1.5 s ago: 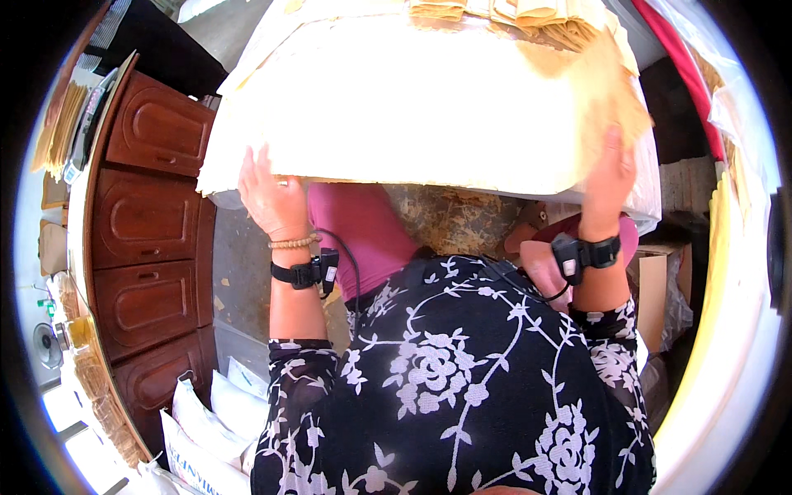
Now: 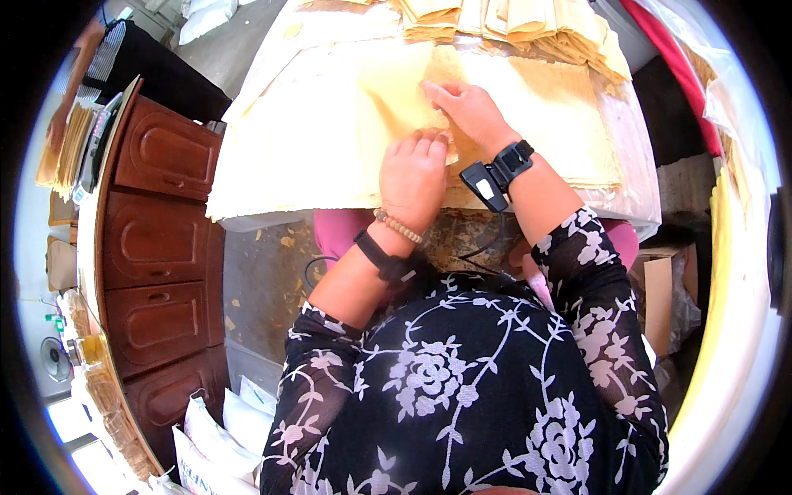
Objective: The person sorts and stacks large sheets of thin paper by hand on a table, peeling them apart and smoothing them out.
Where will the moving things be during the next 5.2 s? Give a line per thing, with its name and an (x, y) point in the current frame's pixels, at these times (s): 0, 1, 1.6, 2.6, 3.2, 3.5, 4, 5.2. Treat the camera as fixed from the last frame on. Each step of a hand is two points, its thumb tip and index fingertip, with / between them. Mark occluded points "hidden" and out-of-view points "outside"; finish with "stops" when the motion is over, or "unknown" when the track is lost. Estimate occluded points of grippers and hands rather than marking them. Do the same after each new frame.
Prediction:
thin yellow paper sheet: (402, 111) (408, 121) (441, 153) (429, 149) (422, 150) (427, 110) (359, 23) (359, 23)
left hand: (440, 157)/(446, 136) (383, 112)/(368, 91) (439, 228)/(435, 199) (369, 149)/(360, 140) (389, 148)/(383, 124) (386, 112)/(381, 109) (473, 98)/(469, 84) (533, 138)/(535, 134)
right hand: (428, 85)/(437, 87) (418, 145)/(414, 127) (506, 191)/(493, 181) (490, 120)/(504, 124) (449, 164)/(445, 127) (544, 132)/(554, 109) (566, 131)/(568, 116) (579, 184)/(571, 175)

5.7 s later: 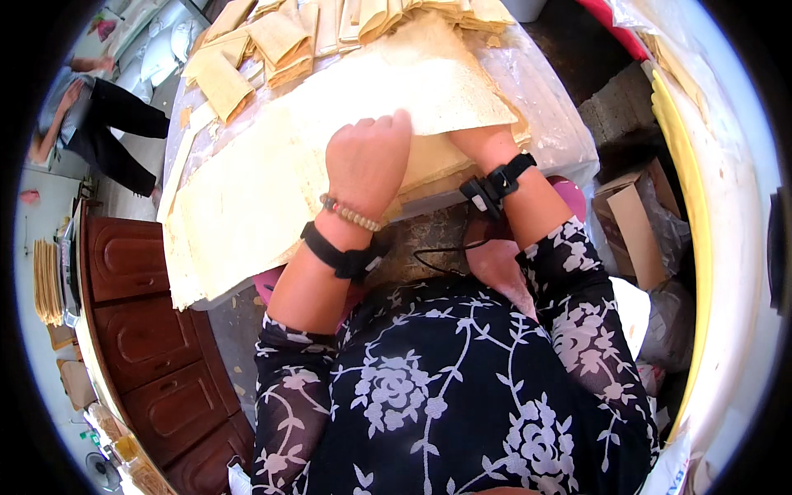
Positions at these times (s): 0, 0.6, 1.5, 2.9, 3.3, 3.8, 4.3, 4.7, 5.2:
thin yellow paper sheet: (346, 130) (336, 165) (343, 166) (297, 177) (295, 175) (302, 175) (283, 181) (279, 198) (261, 199)
left hand: (393, 130)/(399, 120) (434, 184)/(436, 159) (267, 263)/(269, 241) (262, 277)/(255, 263) (261, 272)/(250, 258) (227, 262)/(230, 245) (314, 256)/(315, 217) (282, 278)/(286, 259) (241, 290)/(244, 275)
right hand: (435, 97)/(433, 80) (458, 178)/(441, 155) (532, 121)/(518, 111) (273, 239)/(267, 231) (279, 240)/(268, 231) (288, 255)/(285, 230) (361, 216)/(357, 231) (348, 287)/(329, 272) (326, 190)/(297, 170)

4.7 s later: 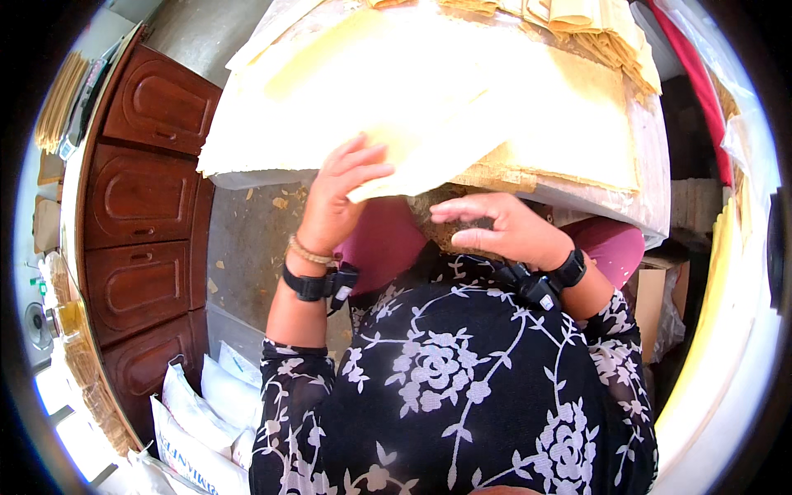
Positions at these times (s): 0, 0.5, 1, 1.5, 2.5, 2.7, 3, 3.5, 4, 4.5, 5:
thin yellow paper sheet: (390, 105) (373, 94) (365, 92) (350, 100) (379, 124) (385, 115) (380, 105) (381, 108) (368, 115) (377, 114) (398, 96)
left hand: (369, 184)/(393, 167) (320, 174)/(335, 159) (309, 124)/(295, 126) (309, 129)/(277, 121) (335, 181)/(336, 161) (324, 162)/(324, 149) (321, 129)/(314, 124) (322, 123)/(275, 116) (320, 122)/(297, 110) (396, 150)/(369, 98) (355, 124)/(363, 92)
right hand: (459, 229)/(441, 204) (473, 124)/(461, 89) (437, 80)/(447, 66) (425, 115)/(403, 87) (481, 143)/(456, 126) (474, 124)/(463, 107) (452, 82)/(456, 81) (441, 82)/(471, 89) (396, 114)/(393, 74) (387, 138)/(382, 94) (429, 127)/(423, 118)

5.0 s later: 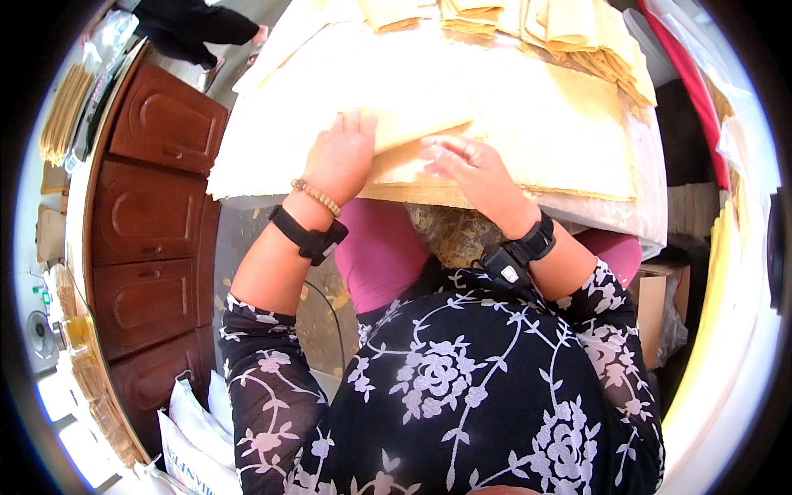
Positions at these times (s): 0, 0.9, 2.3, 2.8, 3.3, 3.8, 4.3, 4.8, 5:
thin yellow paper sheet: (402, 118) (481, 144) (461, 3) stops
stack of large paper sheets: (520, 121) (520, 121) (520, 121) (491, 124) (503, 77) (475, 109) (481, 57) (444, 82) (434, 79)
large pale yellow paper sheet: (254, 142) (254, 142) (254, 142) (254, 142) (254, 142) (254, 142) (254, 142) (340, 154) (331, 152)
left hand: (362, 146)/(369, 115) (471, 125)/(456, 86) (425, 8)/(422, 10) (511, 183)/(511, 141) (482, 105)/(478, 93) (473, 156)/(490, 138) (398, 59)/(408, 44) (470, 207)/(482, 191) (469, 189)/(485, 166)
right hand: (433, 150)/(426, 140) (501, 141)/(482, 121) (642, 125)/(628, 110) (650, 133)/(639, 119) (636, 155)/(616, 148) (563, 155)/(554, 148) (595, 133)/(589, 122) (609, 130)/(598, 113) (608, 123)/(597, 106)

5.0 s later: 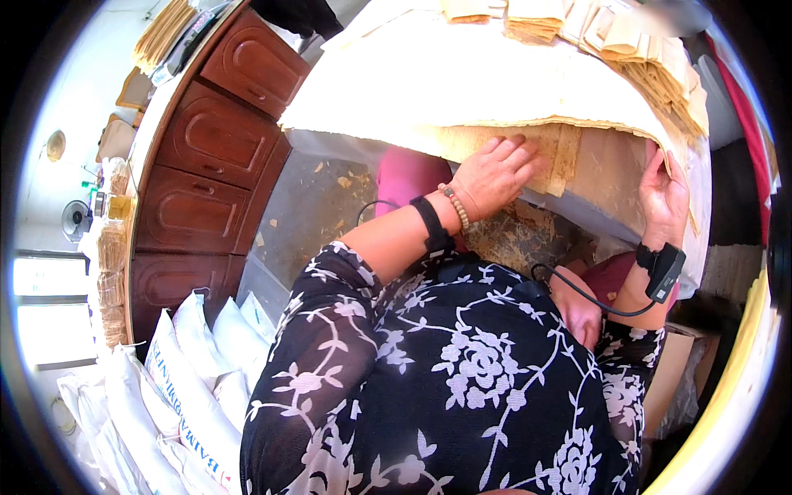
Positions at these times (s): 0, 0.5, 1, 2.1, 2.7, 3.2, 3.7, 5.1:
stack of large paper sheets: (514, 84) (512, 79) (531, 114) (557, 102) (570, 102) (505, 71) stops
large pale yellow paper sheet: (396, 105) (385, 101) (377, 147) hidden hidden (494, 15) (536, 95) (564, 128)
left hand: (520, 179)/(539, 160) (506, 159)/(519, 152) (451, 201)/(475, 189) unknown
right hand: (668, 151)/(660, 133) (670, 143)/(665, 127) (653, 183)/(656, 176) (612, 176)/(602, 172) (598, 173)/(581, 168) (639, 184)/(607, 174) (651, 203)/(653, 192) (639, 214)/(636, 211)

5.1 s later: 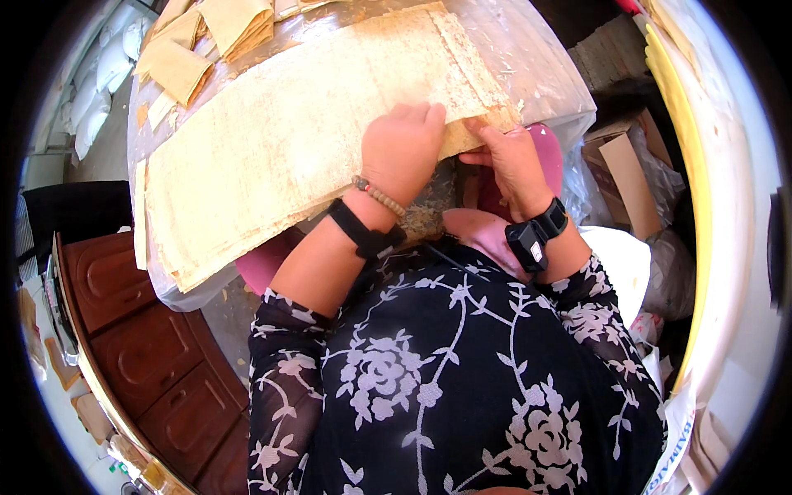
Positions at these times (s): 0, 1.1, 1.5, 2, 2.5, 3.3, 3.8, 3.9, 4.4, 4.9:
large pale yellow paper sheet: (316, 136) (170, 190) (199, 203) (191, 218) (194, 208) (137, 222) (98, 261) (90, 272) (66, 284) (108, 239)
left hand: (435, 122)/(440, 112) (126, 253)/(128, 232) (177, 244)/(178, 254) (287, 211)/(235, 186) (250, 200)/(239, 186) (80, 271)/(83, 253) (49, 330)/(51, 319) unknown
right hand: (469, 118)/(465, 113) (396, 127)/(395, 85) (245, 159)/(276, 162) (241, 154)/(257, 157) (263, 164)/(249, 143) (260, 179)/(238, 162) (259, 181)/(238, 163) (263, 176)/(242, 157) (261, 175)/(244, 158) (275, 102)/(276, 103)

